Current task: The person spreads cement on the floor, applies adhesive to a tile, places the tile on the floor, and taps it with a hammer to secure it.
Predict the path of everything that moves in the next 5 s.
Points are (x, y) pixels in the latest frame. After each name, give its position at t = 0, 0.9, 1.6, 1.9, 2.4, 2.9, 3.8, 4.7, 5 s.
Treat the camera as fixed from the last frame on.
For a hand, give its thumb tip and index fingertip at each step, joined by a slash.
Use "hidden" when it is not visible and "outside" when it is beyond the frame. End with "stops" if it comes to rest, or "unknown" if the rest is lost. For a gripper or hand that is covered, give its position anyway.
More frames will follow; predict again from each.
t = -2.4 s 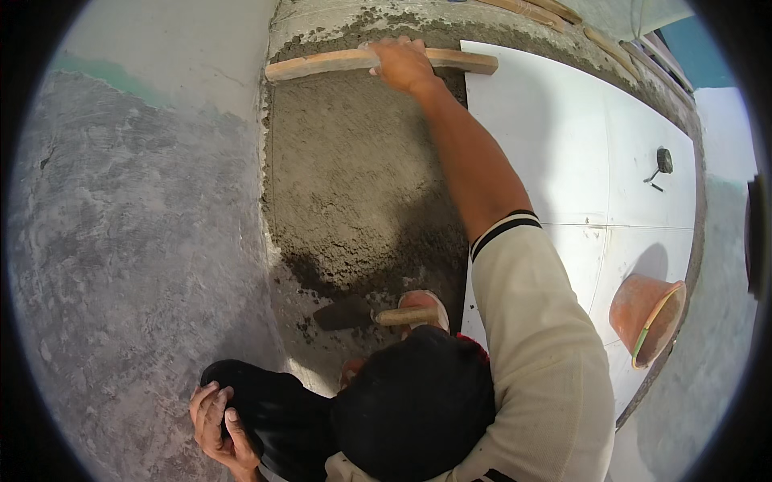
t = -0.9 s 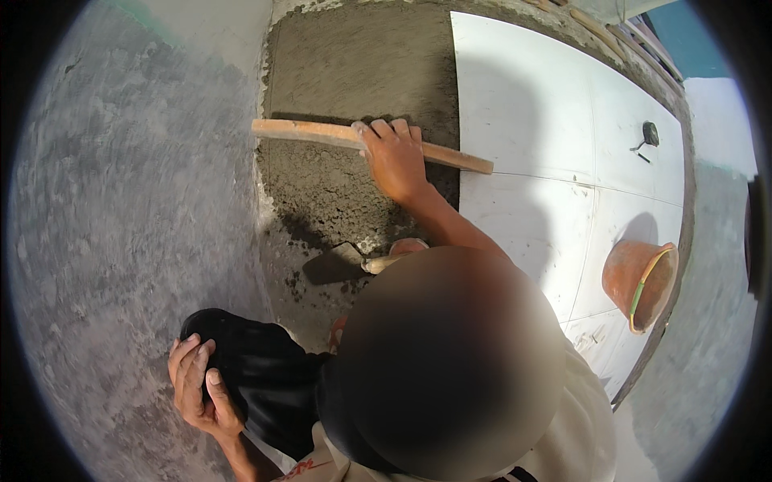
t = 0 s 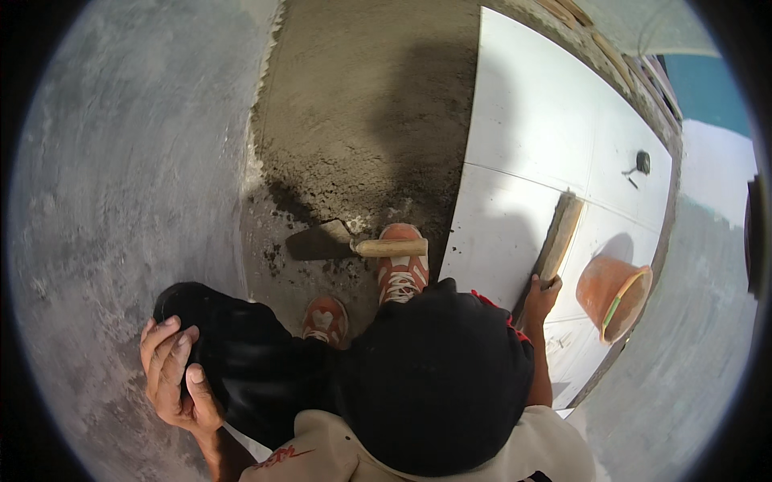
wooden screed board: (554, 249) (542, 237) stops
square-tipped trowel: (350, 245) (398, 203) (424, 210) (466, 177) (490, 156) (475, 154) (361, 66) (354, 158) (353, 216)
left hand: (198, 363)/(185, 331) (198, 364)/(187, 334) (204, 364)/(192, 337) (199, 363)/(186, 333) (197, 363)/(186, 333) (203, 362)/(190, 334) (216, 360)/(203, 339) (216, 359)/(201, 337) (211, 363)/(201, 338)
right hand: (536, 276)/(556, 273) (425, 243)/(430, 225) (439, 233)/(446, 216) (475, 208)/(478, 199) (487, 175)/(489, 171) (480, 170)/(473, 173) (363, 73)/(372, 73) (372, 174)/(372, 158) (375, 240)/(366, 218)

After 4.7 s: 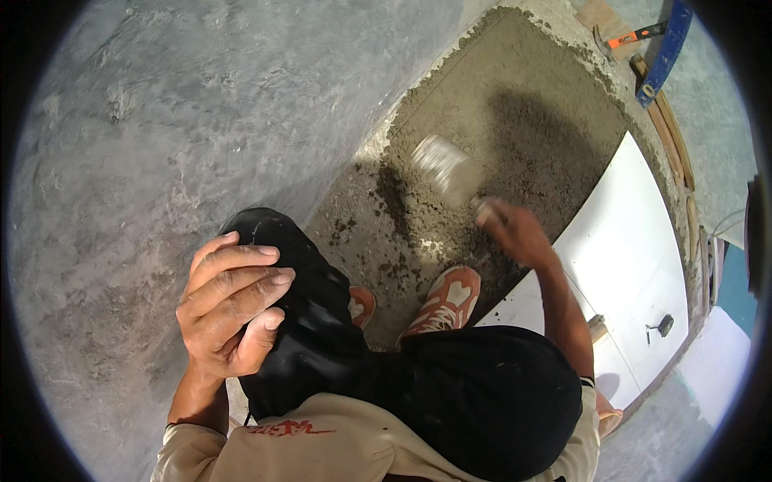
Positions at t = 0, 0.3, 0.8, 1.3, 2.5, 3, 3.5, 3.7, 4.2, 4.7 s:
square-tipped trowel: (464, 190) (430, 237) (399, 259) (423, 255) stops
left hand: (288, 312)/(282, 281) (279, 313)/(278, 281) (300, 295)/(293, 266) (301, 395)/(320, 355) outside/(302, 447) outside/(283, 453) outside outside outside outside
right hand: (483, 218)/(485, 202) (449, 272)/(449, 248) (432, 268)/(425, 260) (488, 285)/(490, 286) outside/(224, 478) outside/(194, 478) outside outside outside outside

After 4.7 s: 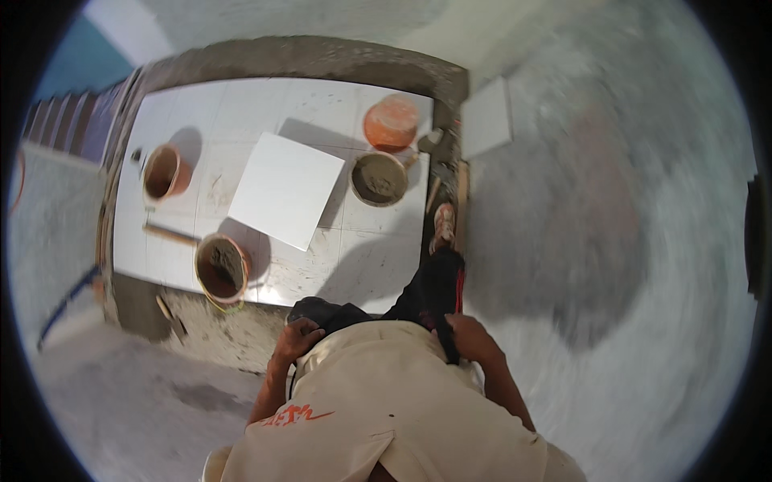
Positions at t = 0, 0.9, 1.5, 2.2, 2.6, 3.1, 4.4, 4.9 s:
white tile with brown back: (286, 189) (289, 189) (236, 173) (347, 181) (388, 178) (392, 144) (388, 124) (388, 124)
pointed trowel: (425, 146) (425, 146) (425, 146) (425, 146) (425, 146) hidden (425, 161) (402, 185)
left hand: (322, 335)/(315, 329) (309, 220)/(307, 199) (229, 181)/(221, 173) (333, 213)/(326, 213) (373, 208)/(365, 206) (359, 154)/(357, 159) (337, 154)/(332, 157) (352, 200)/(350, 200)
right hand: (442, 332)/(446, 327) (417, 279)/(418, 280) (410, 289)/(412, 289) (348, 190)/(329, 169) (433, 170)/(430, 173) (439, 135)/(444, 141) (428, 163)/(428, 165) (421, 197)/(426, 193)

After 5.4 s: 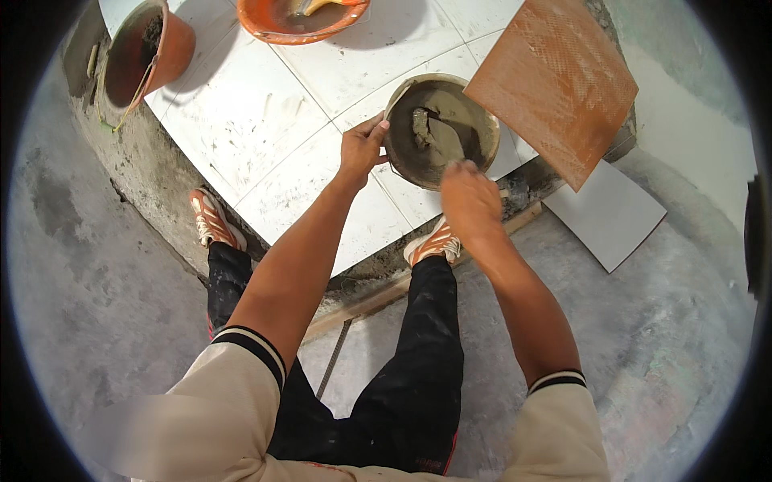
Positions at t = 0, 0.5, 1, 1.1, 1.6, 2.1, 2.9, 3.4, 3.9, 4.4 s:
pointed trowel: (451, 151) (448, 149) (453, 180) (471, 179) (456, 172) (463, 158) (467, 153) (475, 141) (457, 166) (425, 154)
right hand: (455, 183)/(459, 172) (454, 169)/(466, 175) (478, 216)/(486, 194) (485, 209)/(492, 197) (471, 209)/(477, 193) (473, 192)/(483, 175) (486, 181)/(490, 166) (486, 175)/(493, 162) (470, 191)/(485, 184) (431, 175)/(435, 186)

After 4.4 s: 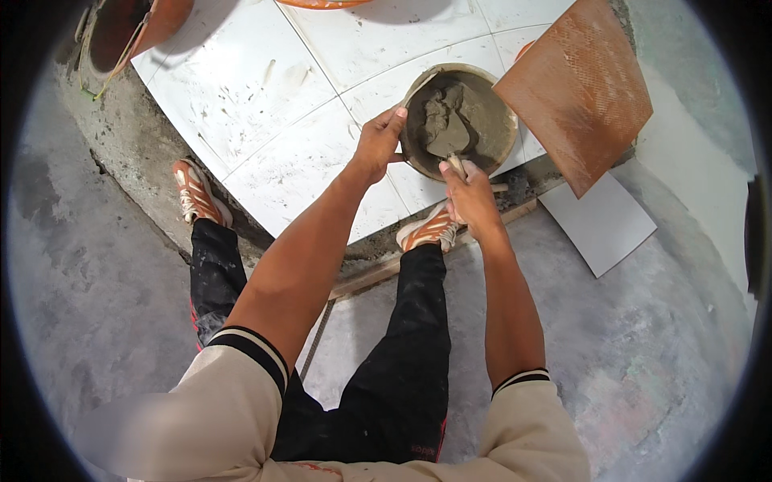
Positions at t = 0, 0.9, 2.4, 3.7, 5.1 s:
pointed trowel: (452, 151) (467, 190) (483, 155) (457, 182) (487, 185)
bucket of grey adhesive paste: (458, 123) (458, 124) (458, 124) (445, 137) (443, 141)
left hand: (405, 106)/(411, 110) (404, 106)/(411, 108) (406, 107)/(411, 108) (394, 106)/(395, 113) (382, 129)/(391, 136)
right hand: (445, 167)/(447, 178) (491, 213)/(471, 211) (478, 174)/(479, 177) (462, 223)/(471, 207) (477, 218)/(483, 207)

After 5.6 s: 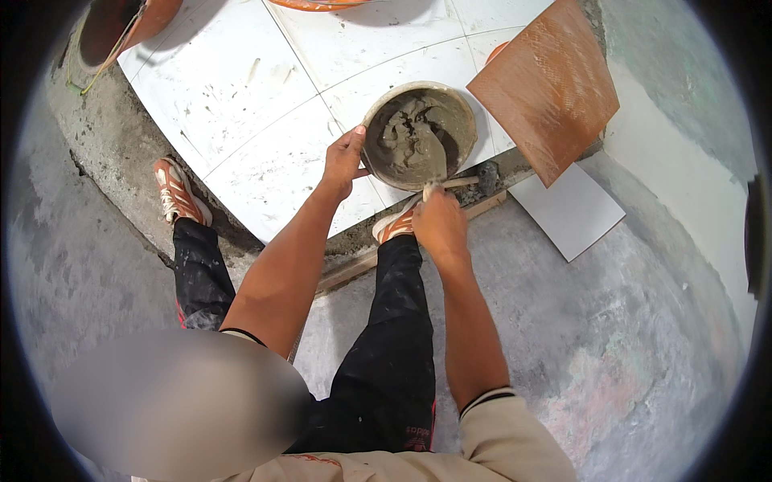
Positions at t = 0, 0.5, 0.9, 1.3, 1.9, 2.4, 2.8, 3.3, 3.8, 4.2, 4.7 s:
pointed trowel: (432, 169) (432, 162) (424, 165) (448, 145) (405, 159) (439, 200) (445, 171) (468, 155) (438, 168) (399, 163) (432, 194)
right hand: (427, 202)/(435, 194) (425, 192)/(432, 194) (420, 192)/(433, 185) (442, 172)/(457, 162) (410, 172)/(401, 170) (455, 222)/(441, 224) (437, 190)/(445, 186) (466, 182)/(476, 174) (439, 198)/(442, 186) (396, 171)/(397, 173) (460, 216)/(443, 217)

